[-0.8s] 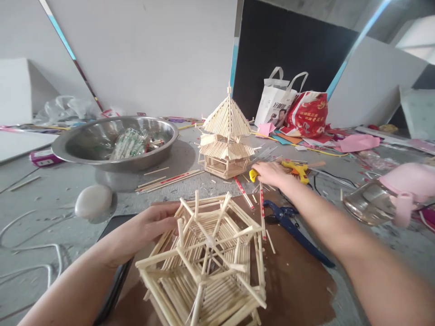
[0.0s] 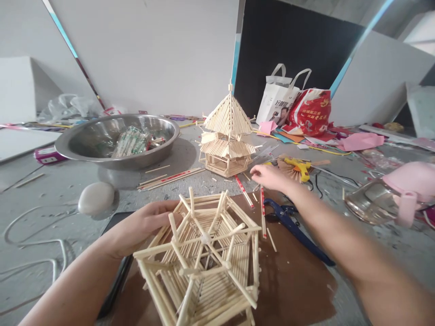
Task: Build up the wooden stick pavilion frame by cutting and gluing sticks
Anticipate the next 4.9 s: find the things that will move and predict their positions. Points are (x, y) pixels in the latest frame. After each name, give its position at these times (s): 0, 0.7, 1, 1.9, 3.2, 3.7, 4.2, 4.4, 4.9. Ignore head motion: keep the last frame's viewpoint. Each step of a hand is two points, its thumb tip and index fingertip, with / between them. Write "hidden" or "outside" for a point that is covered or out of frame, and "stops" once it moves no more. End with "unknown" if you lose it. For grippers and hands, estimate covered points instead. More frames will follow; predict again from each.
hexagonal wooden stick pavilion frame: (202, 257) (195, 253) stops
short wooden stick piece: hidden hidden hidden hidden (256, 185) (247, 215) stops
left hand: (189, 217)/(202, 209) (187, 204)/(194, 201) (186, 205)/(196, 201) (183, 207)/(194, 203) (182, 206)/(193, 202) unknown
right hand: (255, 177)/(251, 174) (254, 195)/(255, 197) unknown

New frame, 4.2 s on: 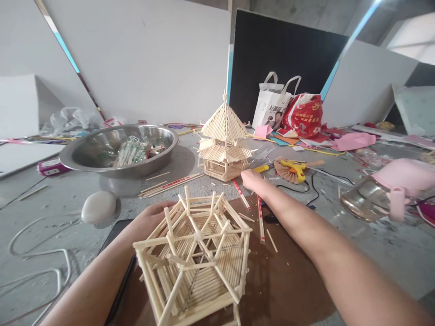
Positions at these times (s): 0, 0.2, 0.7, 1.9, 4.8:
hexagonal wooden stick pavilion frame: (195, 256) (195, 255) (195, 257) (193, 254) (206, 264)
short wooden stick piece: hidden hidden hidden (257, 178) (214, 218)
left hand: (183, 210)/(188, 206) (184, 213)/(190, 208) (184, 213)/(189, 209) (185, 215)/(190, 207) (186, 228)/(182, 231)
right hand: (239, 184)/(239, 179) (244, 183)/(244, 179) (252, 216)/(245, 213) (262, 183)/(263, 186) (218, 224)/(225, 224)

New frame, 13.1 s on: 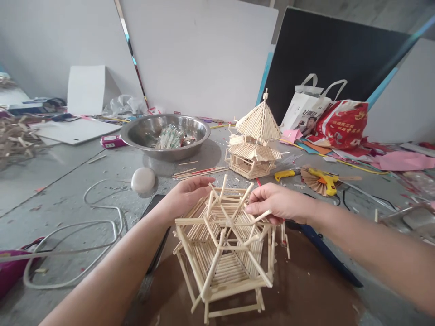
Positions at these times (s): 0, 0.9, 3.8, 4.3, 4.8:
hexagonal wooden stick pavilion frame: (225, 245) (219, 239) (219, 239) (222, 242) (226, 234)
short wooden stick piece: (245, 209) (246, 204) outside (244, 313) (198, 282)
left hand: (216, 189)/(217, 183) (206, 178)/(207, 176) outside unknown
right hand: (244, 212)/(253, 213) (244, 210)/(252, 211) (308, 220)/(304, 220) (252, 178)/(240, 186) (270, 201)/(263, 200)

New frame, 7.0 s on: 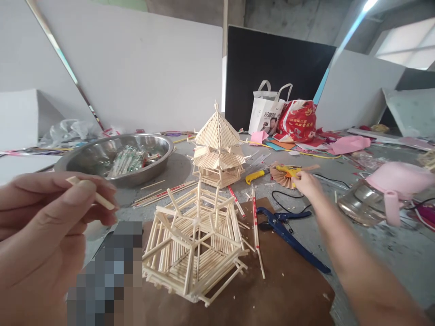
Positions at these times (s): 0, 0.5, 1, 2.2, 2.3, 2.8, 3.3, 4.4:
yellow hot glue gun: (291, 173) (289, 170) (283, 169) (263, 250) (259, 253) (248, 254) (248, 253) (273, 233)
short wooden stick piece: hidden hidden (90, 209) (116, 216) (116, 217) (117, 216) stops
right hand: (291, 177)/(293, 179) (286, 172)/(284, 171) (282, 175)/(281, 174) (259, 276)/(247, 251) (254, 276)/(245, 252) (243, 279)/(239, 253) (245, 275)/(240, 250) (266, 253)/(266, 231)

